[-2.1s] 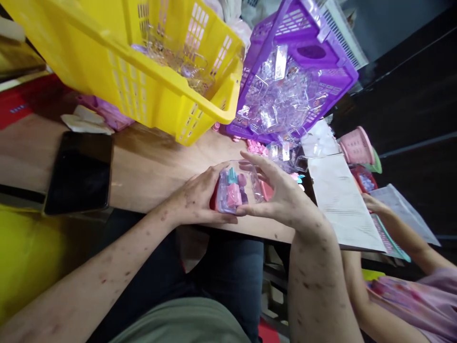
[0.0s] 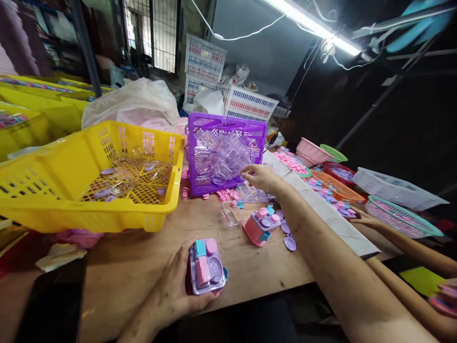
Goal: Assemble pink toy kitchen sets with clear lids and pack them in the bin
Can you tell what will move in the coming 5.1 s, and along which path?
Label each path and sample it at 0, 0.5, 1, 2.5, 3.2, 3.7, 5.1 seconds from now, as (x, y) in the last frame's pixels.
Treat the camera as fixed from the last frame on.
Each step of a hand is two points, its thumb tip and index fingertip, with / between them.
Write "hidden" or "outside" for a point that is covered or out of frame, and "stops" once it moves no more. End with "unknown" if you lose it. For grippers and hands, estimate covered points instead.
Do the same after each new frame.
clear plastic lid: (230, 218) (223, 209) (199, 267) (193, 262) (199, 263) (200, 260) (197, 265)
left hand: (208, 293)/(200, 243) (211, 297)/(203, 241) (218, 298)/(197, 234) (216, 296)/(200, 243) (219, 296)/(200, 242) (221, 296)/(199, 240) (223, 294)/(198, 241)
right hand: (242, 174)/(240, 174) (223, 229)/(213, 198) (214, 284)/(198, 235) (192, 261)/(192, 229) (196, 245)/(196, 229) (191, 257)/(191, 227) (196, 263)/(186, 235)

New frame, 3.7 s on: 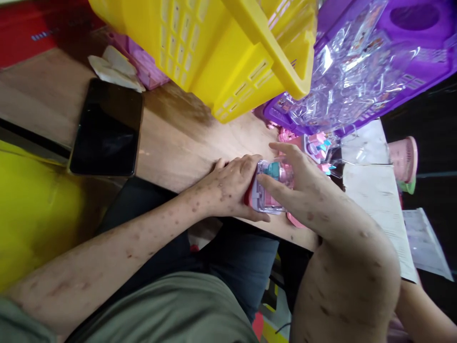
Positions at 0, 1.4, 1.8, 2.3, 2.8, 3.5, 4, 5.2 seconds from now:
pink toy kitchen set: (266, 187) (267, 188) (266, 188) (264, 185) (262, 187) (256, 185) (262, 190) (213, 150)
clear plastic lid: (273, 185) (275, 187) (274, 185) (271, 183) (266, 183) (265, 177) (272, 191) (223, 138)
left hand: (265, 222)/(267, 163) (266, 222)/(265, 164) (268, 218)/(266, 165) (255, 176)/(267, 160) (261, 171)/(270, 156) (258, 175)/(265, 155) (251, 221)/(259, 166) (212, 177)/(210, 102)
right hand: (260, 175)/(267, 145) (270, 185)/(269, 150) (268, 181)/(266, 146) (266, 179)/(267, 147) (261, 170)/(262, 146) (261, 170)/(263, 148) (286, 163)/(272, 149) (318, 165)/(323, 140)

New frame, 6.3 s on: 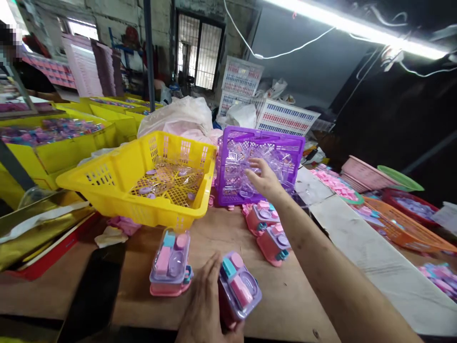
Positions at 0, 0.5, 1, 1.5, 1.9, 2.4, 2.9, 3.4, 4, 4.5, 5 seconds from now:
pink toy kitchen set: (238, 289) (246, 288) (240, 281) (238, 274) (240, 277) (244, 278) (242, 274) (239, 277) (240, 275) (235, 271) (204, 249)
clear plastic lid: hidden (244, 152) (281, 159) (239, 277) (238, 277) (233, 278) (230, 274) (231, 276) (237, 271) (239, 266) (206, 242)
left hand: (229, 311)/(216, 261) (208, 289)/(219, 260) (224, 295)/(219, 257) (245, 313)/(220, 254) (243, 314)/(225, 257) (244, 314)/(227, 255) (242, 313)/(227, 257) (242, 312)/(225, 256) (245, 308)/(222, 252) (239, 302)/(218, 251) (233, 330)/(243, 324)
right hand: (244, 170)/(247, 160) (239, 155)/(242, 144) (268, 164)/(281, 139) (238, 296)/(223, 254) (231, 297)/(211, 254) (232, 278)/(211, 248) (228, 278)/(211, 254) (230, 280)/(216, 257) (218, 245)/(220, 245) (237, 247)/(232, 231) (253, 236)/(273, 216)

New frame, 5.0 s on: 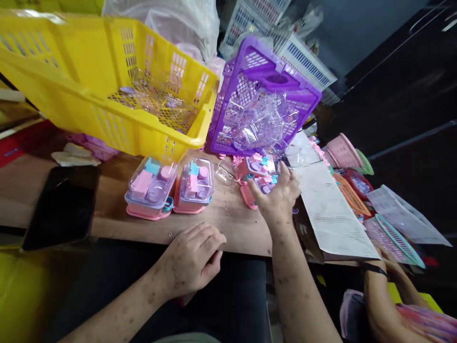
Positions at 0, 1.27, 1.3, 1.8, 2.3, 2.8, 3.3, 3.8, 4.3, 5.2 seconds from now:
pink toy kitchen set: (257, 191) (229, 224) (229, 224) (229, 224) (227, 228) (234, 221) (235, 221) stops
clear plastic lid: (226, 172) (276, 276) (271, 280) (254, 262) (292, 235) (244, 218) (245, 218) (245, 218) (250, 216) (248, 216)
left hand: (215, 247)/(226, 243) (281, 340)/(259, 234) (285, 340)/(267, 246) (245, 285)/(265, 284) (240, 256)/(236, 233) (239, 249)/(227, 199) stops
right hand: (245, 181)/(268, 166) (282, 250)/(274, 224) (274, 252)/(268, 224) (265, 291)/(257, 241) (273, 238)/(271, 199) (234, 217)/(224, 191) (232, 214)/(223, 194) (232, 218)/(224, 199) (231, 217)/(219, 196) (231, 219)/(221, 192)

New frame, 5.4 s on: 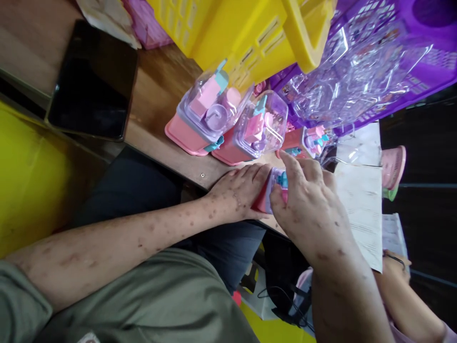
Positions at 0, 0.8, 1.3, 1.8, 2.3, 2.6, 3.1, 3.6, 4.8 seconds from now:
pink toy kitchen set: (273, 191) (273, 190) (280, 190) (274, 190) (271, 190) (276, 180) (284, 153) stops
pink toy kitchen set: (306, 142) (306, 142) (306, 142) (306, 142) (306, 142) (306, 142) (299, 172) (282, 197) (288, 202)
clear plastic lid: (281, 189) (282, 189) (291, 191) (279, 189) (276, 188) (284, 174) (293, 147) stops
clear plastic lid: hidden hidden hidden hidden hidden hidden hidden (347, 161) (305, 205)
left hand: (265, 215)/(272, 168) (269, 218)/(272, 167) (271, 218)/(274, 165) (270, 221)/(277, 164) (269, 214)/(276, 167) (265, 197)/(278, 180) (250, 216)/(278, 188) (262, 208)/(290, 184) (282, 229)/(290, 176)
right hand: (277, 186)/(279, 152) (279, 182)/(281, 156) (308, 153)/(289, 154) (306, 154)/(284, 163) unknown

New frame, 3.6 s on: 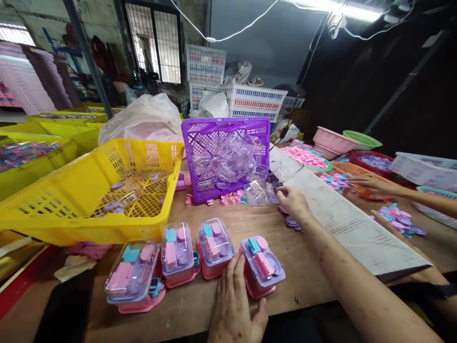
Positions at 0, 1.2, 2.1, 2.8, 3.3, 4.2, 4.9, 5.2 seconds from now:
pink toy kitchen set: (261, 266) (262, 271) (261, 269) (264, 272) (264, 273) (265, 276) (265, 272) (267, 271)
clear plastic lid: (273, 193) (261, 270) (259, 264) (260, 268) (258, 269) (260, 270) (262, 269) (262, 273)
left hand: (254, 298)/(242, 256) (282, 312)/(242, 247) (279, 309)/(244, 250) (279, 310)/(245, 250) (280, 310)/(245, 251) (280, 316)/(247, 253) (287, 314)/(246, 254) (284, 315)/(246, 252)
right hand: (275, 187)/(277, 190) (253, 266)/(248, 238) (254, 267)/(246, 237) (252, 267)/(243, 246) (251, 267)/(242, 249) (252, 267)/(247, 255) (251, 267)/(245, 250) (244, 267)/(239, 245)

